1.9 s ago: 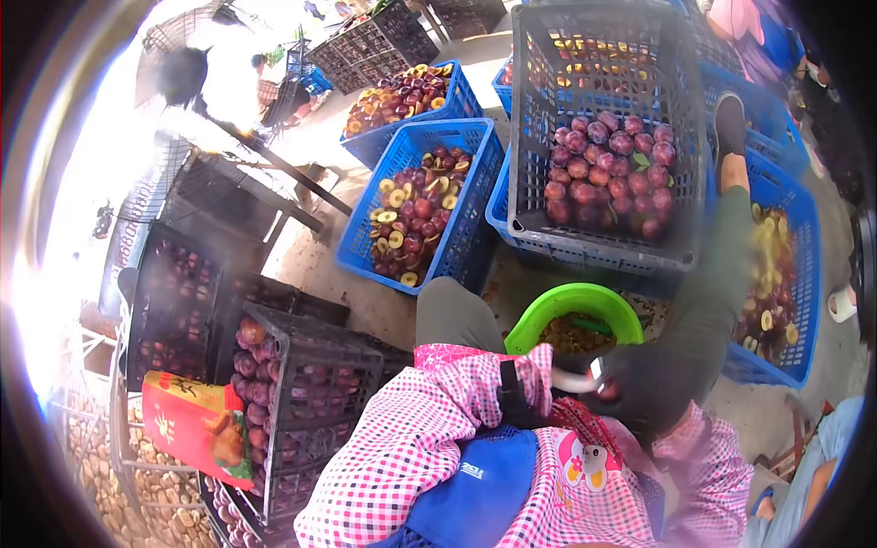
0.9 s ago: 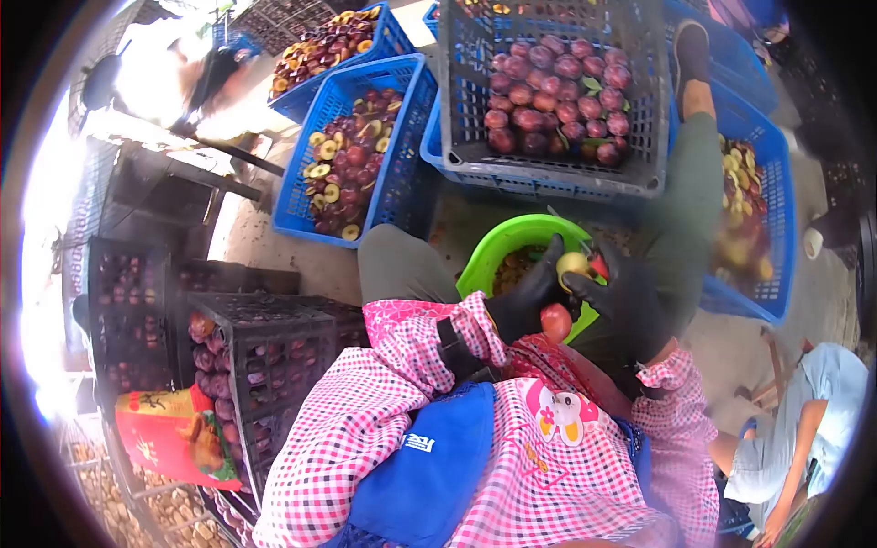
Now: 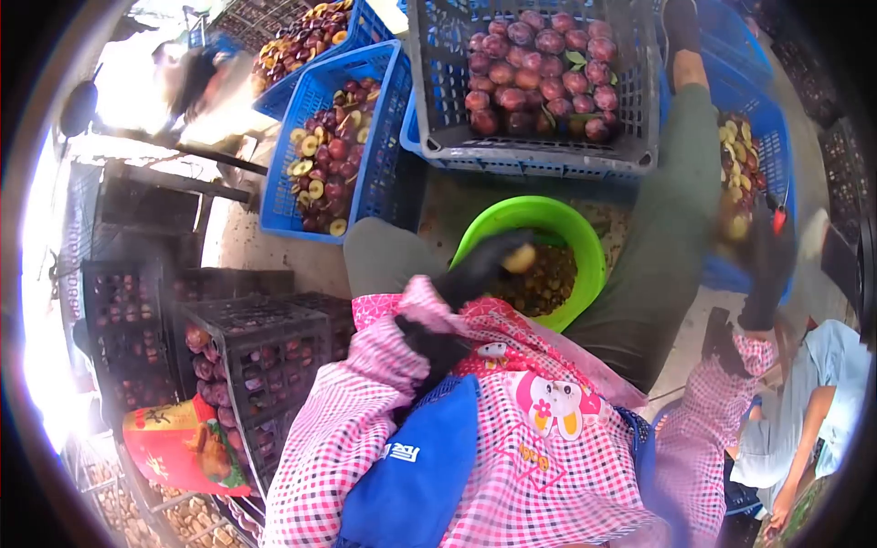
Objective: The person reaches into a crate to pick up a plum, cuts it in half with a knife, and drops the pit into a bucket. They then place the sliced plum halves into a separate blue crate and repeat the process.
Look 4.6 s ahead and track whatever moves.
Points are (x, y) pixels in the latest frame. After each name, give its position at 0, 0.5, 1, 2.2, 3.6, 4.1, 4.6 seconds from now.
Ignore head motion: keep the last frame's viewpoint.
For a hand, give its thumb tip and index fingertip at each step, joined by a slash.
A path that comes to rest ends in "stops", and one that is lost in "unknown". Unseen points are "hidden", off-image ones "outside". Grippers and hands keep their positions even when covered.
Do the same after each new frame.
curved knife with red handle: (776, 210) (740, 175) (694, 190) (704, 209) (578, 253) (569, 249) (568, 250)
dusty pink-purple plum: hidden hidden hidden (601, 105) (558, 227) stops
left hand: (515, 246)/(524, 243) (517, 35)/(497, 15) (537, 36)/(539, 22) (612, 98)/(610, 106) (551, 235)/(556, 209) (556, 244)/(552, 213) (547, 214)/(574, 217)
right hand: (759, 199)/(770, 195) (718, 178)/(723, 170) (687, 197)/(681, 190) (699, 240)/(687, 222) (579, 280)/(587, 275) (563, 277)/(574, 275) (562, 272)/(574, 267)

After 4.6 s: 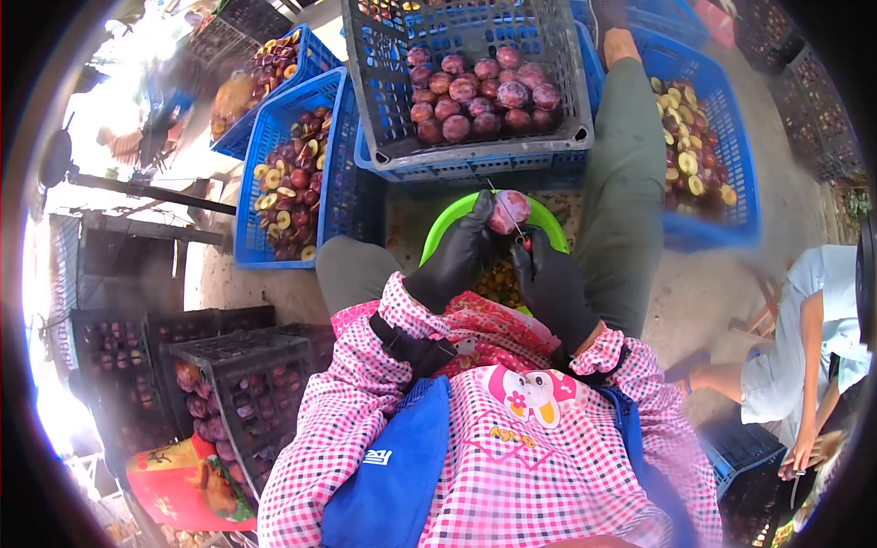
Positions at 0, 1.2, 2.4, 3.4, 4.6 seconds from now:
curved knife with red handle: (518, 229) (554, 198) (513, 228) (656, 128) (568, 187)
dusty pink-purple plum: (507, 211) (499, 215) (504, 274) hidden hidden
red-purple plum: (456, 129) (456, 129) (456, 129) (482, 102) (514, 224)
left hand: (489, 197)/(518, 198) (492, 213)/(508, 201) (494, 228)/(536, 235) (482, 100)/(488, 100) (510, 177)/(535, 192)
right hand: (515, 250)/(527, 244) (525, 244)/(537, 233) (510, 261)/(524, 221) (656, 155)/(644, 144) (550, 231)/(539, 230)

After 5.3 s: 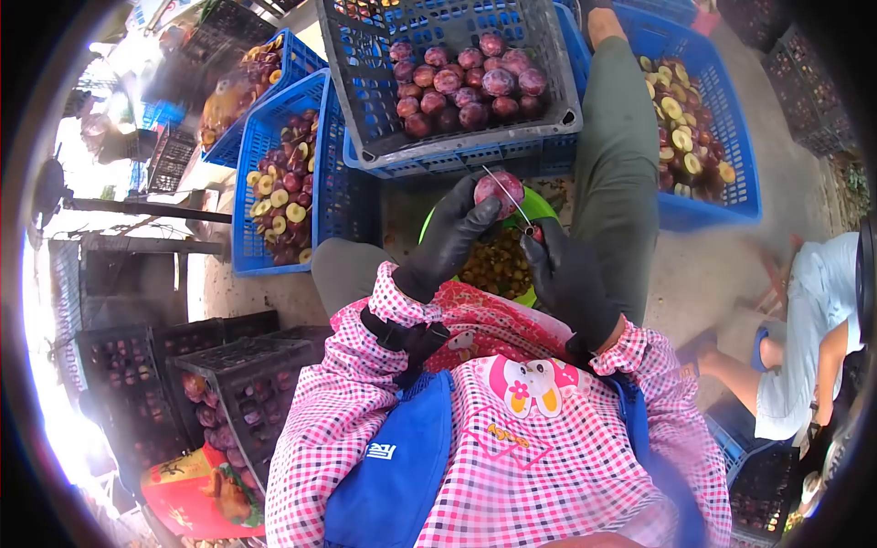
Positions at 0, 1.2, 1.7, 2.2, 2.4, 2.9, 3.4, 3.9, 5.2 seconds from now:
curved knife with red handle: (522, 215) (519, 218) (530, 187) (491, 308) (583, 145) (715, 126) (699, 107) (542, 166) (523, 206)
red-purple plum: (499, 195) (506, 202) (519, 222) (525, 302) (495, 230) (703, 100) hidden hidden hidden
red-purple plum: (474, 116) (474, 116) (474, 116) (474, 116) (474, 116) (474, 116) (487, 136) (511, 172) (496, 185)
left hand: (493, 201)/(504, 179) (511, 216)/(501, 181) (489, 205)/(523, 203) (530, 293)/(542, 283) (494, 197)/(521, 239) (277, 153)/(320, 133) (499, 96)/(498, 102) (478, 158)/(515, 163) (485, 190)/(502, 167)
right hand: (526, 244)/(531, 230) (515, 246)/(522, 239) (503, 248)/(534, 201) (535, 303)/(528, 273) (584, 181)/(563, 188) (710, 98)/(693, 98) (691, 111)/(692, 109) (545, 192)/(553, 192) (524, 236)/(534, 227)

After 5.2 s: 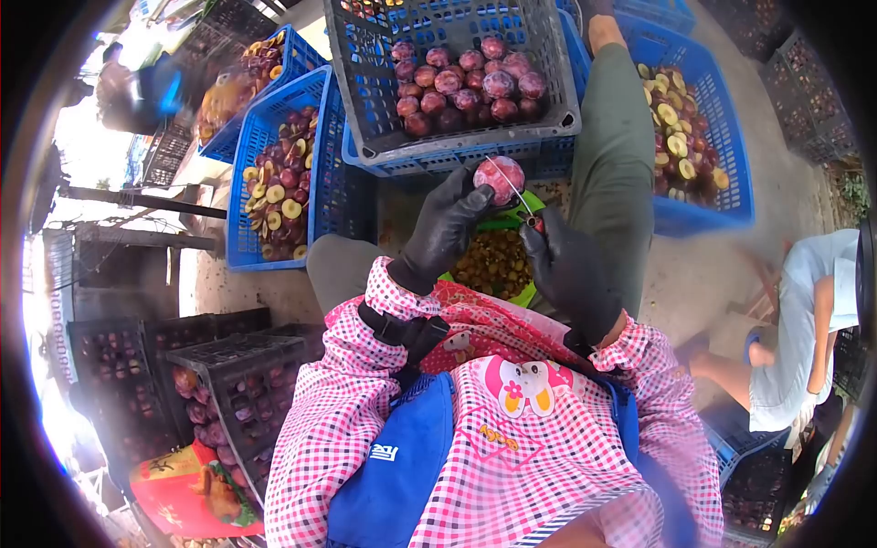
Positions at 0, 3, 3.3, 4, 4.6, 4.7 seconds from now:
curved knife with red handle: (523, 204) (725, 108) (716, 133) (525, 206) (518, 213) (521, 214)
dark purple plum with pale bloom: (499, 84) (499, 84) (497, 107) (488, 212) (496, 231) (502, 230)
left hand: (487, 187)/(503, 166) (465, 67)/(458, 56) (491, 46)/(512, 45) (448, 184)/(494, 181) (468, 199)/(511, 207) (470, 199)/(511, 203)
right hand: (524, 233)/(533, 225) (710, 108)/(708, 103) (712, 143)/(703, 139) (531, 240)/(527, 233) (522, 243)/(533, 238) (523, 245)/(534, 242)

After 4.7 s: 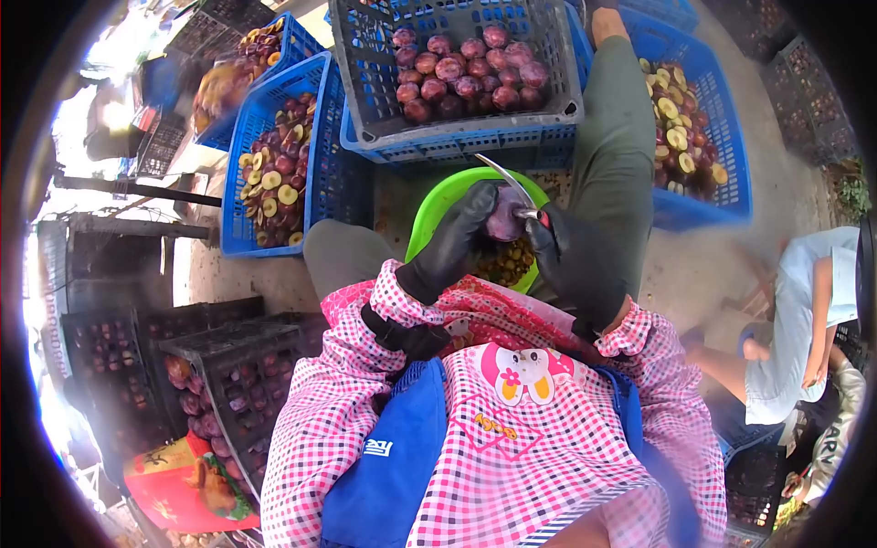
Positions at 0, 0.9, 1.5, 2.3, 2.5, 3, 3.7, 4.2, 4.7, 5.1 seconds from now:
curved knife with red handle: (525, 199) (523, 193) (518, 208) (517, 210) (517, 207) (526, 186) (577, 137) (556, 138) (717, 123) (702, 117)
dark purple plum with pale bloom: (506, 214) (492, 179) (503, 188) (504, 183) (502, 185) (488, 180) (503, 218) (435, 237) hidden hidden
left hand: (474, 182)/(514, 188) (471, 179)/(488, 156) (492, 196)/(500, 171) (493, 184)/(509, 160) (510, 200)/(504, 163) (486, 179)/(491, 158) (499, 186)/(527, 227) (420, 175)/(466, 191) (533, 40)/(542, 42) (543, 45)/(551, 50)
right hand: (527, 229)/(537, 227) (526, 229)/(531, 227) (516, 235)/(526, 231) (513, 234)/(520, 219) (514, 236)/(520, 224) (515, 224)/(521, 217) (529, 223)/(540, 174) (532, 183)/(548, 159) (705, 119)/(704, 117) (697, 136)/(691, 120)

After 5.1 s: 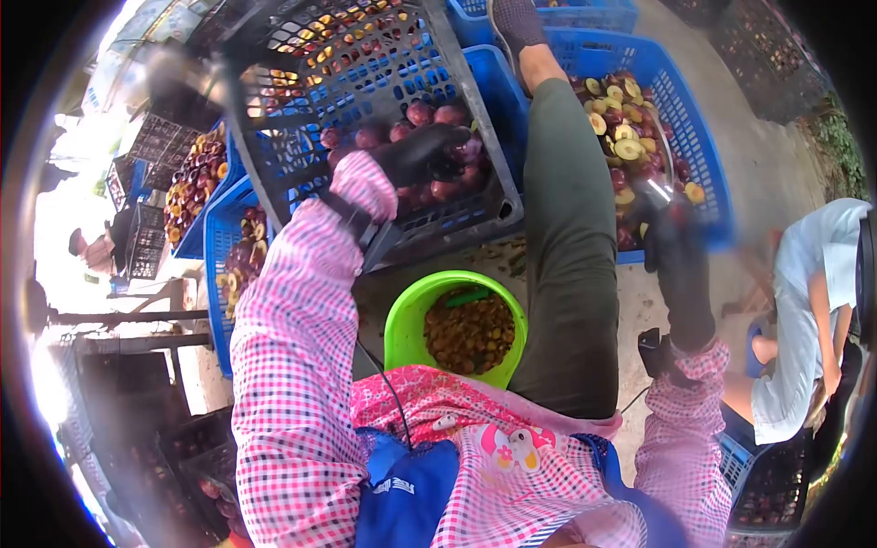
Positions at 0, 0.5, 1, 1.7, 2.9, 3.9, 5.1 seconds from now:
curved knife with red handle: (662, 182) (501, 298) (478, 335) (470, 338) (451, 346) stops
large reddish plum: (467, 147) (467, 309) (447, 318) (462, 319) (450, 312) (450, 311) (467, 368)
left hand: (462, 130)/(473, 132) (437, 357)/(452, 298) (385, 332)/(437, 318) (429, 340)/(455, 318) (416, 352)/(423, 295) (425, 365)/(432, 320) (430, 340)/(477, 349)
right hand: (657, 212)/(648, 188) (479, 340)/(485, 307) (483, 367)/(486, 359) (471, 366)/(483, 351) (454, 379)/(463, 363) (458, 377)/(461, 356) (456, 386)/(464, 331)

